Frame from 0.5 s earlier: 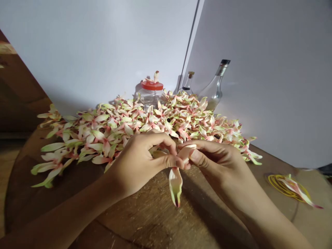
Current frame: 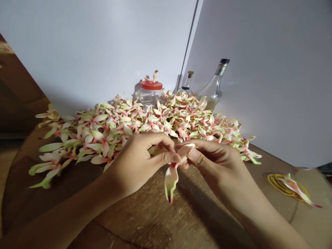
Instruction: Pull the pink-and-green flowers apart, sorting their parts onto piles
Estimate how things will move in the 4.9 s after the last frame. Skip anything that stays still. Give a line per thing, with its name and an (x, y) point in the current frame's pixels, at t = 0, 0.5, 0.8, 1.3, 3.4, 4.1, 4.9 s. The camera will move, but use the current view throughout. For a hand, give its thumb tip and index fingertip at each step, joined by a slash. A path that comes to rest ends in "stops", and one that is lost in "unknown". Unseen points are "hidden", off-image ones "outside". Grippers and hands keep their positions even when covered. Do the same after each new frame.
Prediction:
stack of pink-and-green flower petals: (176, 165) (175, 160) (174, 156) (178, 157) (201, 132) (180, 149) (181, 152)
left hand: (178, 153)/(174, 161) (172, 151)/(176, 154) (166, 154)/(164, 163) (157, 153)/(156, 165) unknown
right hand: (184, 152)/(176, 155) (179, 152)/(176, 145) (171, 160)/(168, 155) (176, 155)/(178, 146) (212, 129)/(206, 131) (186, 147)/(182, 143) (181, 150)/(180, 141)

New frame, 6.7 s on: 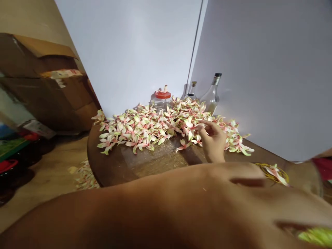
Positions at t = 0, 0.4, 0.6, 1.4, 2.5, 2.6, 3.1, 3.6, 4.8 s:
stack of pink-and-green flower petals: (192, 129) (188, 129) (189, 131) (184, 132) (188, 131) (188, 128) (200, 123) (204, 122) (186, 130)
pink-and-green petal piece: hidden hidden hidden hidden (163, 118) (164, 121) (158, 111) hidden hidden
right hand: (200, 126)/(199, 124) (199, 127)/(198, 122) (194, 128)/(195, 127) (185, 130)/(186, 129) (190, 131)/(194, 126) (189, 129)/(193, 125) (211, 121)/(211, 118) (214, 119)/(214, 119) (185, 132)/(187, 126)

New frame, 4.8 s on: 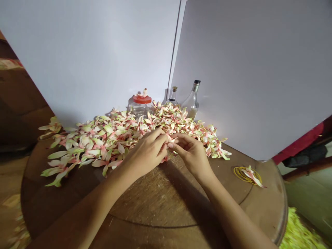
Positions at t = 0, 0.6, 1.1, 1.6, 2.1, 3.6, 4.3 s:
stack of pink-and-green flower petals: (170, 142) (176, 140) (196, 130) (183, 135) (164, 151) (173, 145) (167, 148)
pink-and-green petal piece: hidden (151, 129) (172, 146) hidden hidden hidden hidden
left hand: (165, 143)/(168, 146) (142, 125)/(143, 127) (167, 143)/(164, 150) unknown
right hand: (169, 145)/(170, 137) (175, 140)/(179, 134) (207, 127)/(208, 125) (192, 131)/(192, 129) (168, 145)/(169, 143) (177, 142)/(174, 136) (172, 145)/(169, 138)

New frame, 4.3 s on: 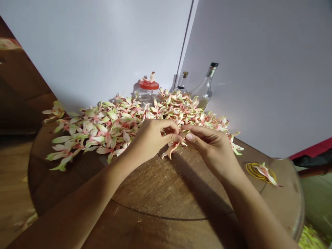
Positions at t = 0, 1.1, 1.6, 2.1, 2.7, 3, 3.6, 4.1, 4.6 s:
stack of pink-and-green flower petals: (178, 139) (186, 135) (201, 121) (193, 127) (176, 140) (176, 140) (181, 139) (201, 122) (204, 117)
pink-and-green petal piece: hidden (177, 142) (181, 150) hidden hidden hidden hidden hidden hidden
pink-and-green petal piece: hidden hidden hidden hidden hidden hidden (171, 131) (121, 111) hidden
left hand: (182, 139)/(178, 138) (165, 127)/(166, 136) (175, 138)/(170, 147) unknown
right hand: (184, 136)/(181, 128) (186, 135)/(191, 129) (209, 122)/(213, 120) (199, 125)/(199, 125) (180, 137)/(180, 134) (181, 137)/(181, 135) (183, 137)/(187, 130) (210, 123)/(213, 119) (216, 119)/(216, 119)

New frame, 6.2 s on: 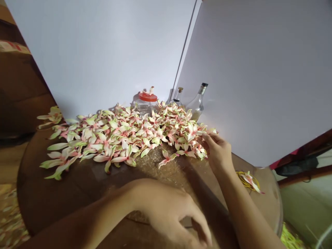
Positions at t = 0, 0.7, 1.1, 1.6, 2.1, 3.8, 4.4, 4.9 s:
stack of pink-and-green flower petals: (195, 134) (171, 151) (173, 147) (193, 134) (174, 148) (192, 137) (182, 142) (178, 160)
right hand: (203, 134)/(203, 134) (174, 149)/(173, 146) (175, 148)/(176, 143) (202, 134)/(202, 135) (176, 150)/(174, 147) (199, 137)/(202, 140) (189, 141)/(189, 140) (176, 153)/(175, 158)

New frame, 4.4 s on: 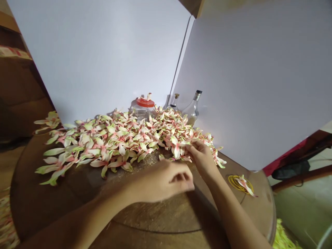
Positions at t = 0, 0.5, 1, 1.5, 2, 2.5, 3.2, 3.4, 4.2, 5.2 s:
stack of pink-and-green flower petals: (178, 146) (174, 164) (168, 163) (168, 162) (169, 163) (170, 160) (200, 148) (197, 157) (171, 154) (171, 160)
left hand: (191, 187)/(190, 188) (173, 160)/(167, 167) (167, 156)/(163, 164) (170, 153)/(162, 160) (169, 158)/(163, 167) (171, 158)/(161, 166) (139, 122)/(137, 129) (144, 126)/(142, 133) (170, 149)/(162, 159) (176, 152)/(171, 163)
right hand: (184, 145)/(185, 144) (172, 157)/(171, 162) (173, 157)/(171, 164) (173, 154)/(171, 161) (170, 157)/(169, 162) (173, 155)/(173, 162) (201, 141)/(202, 144) (193, 145)/(195, 149) (172, 152)/(176, 165) (174, 149)/(173, 153)

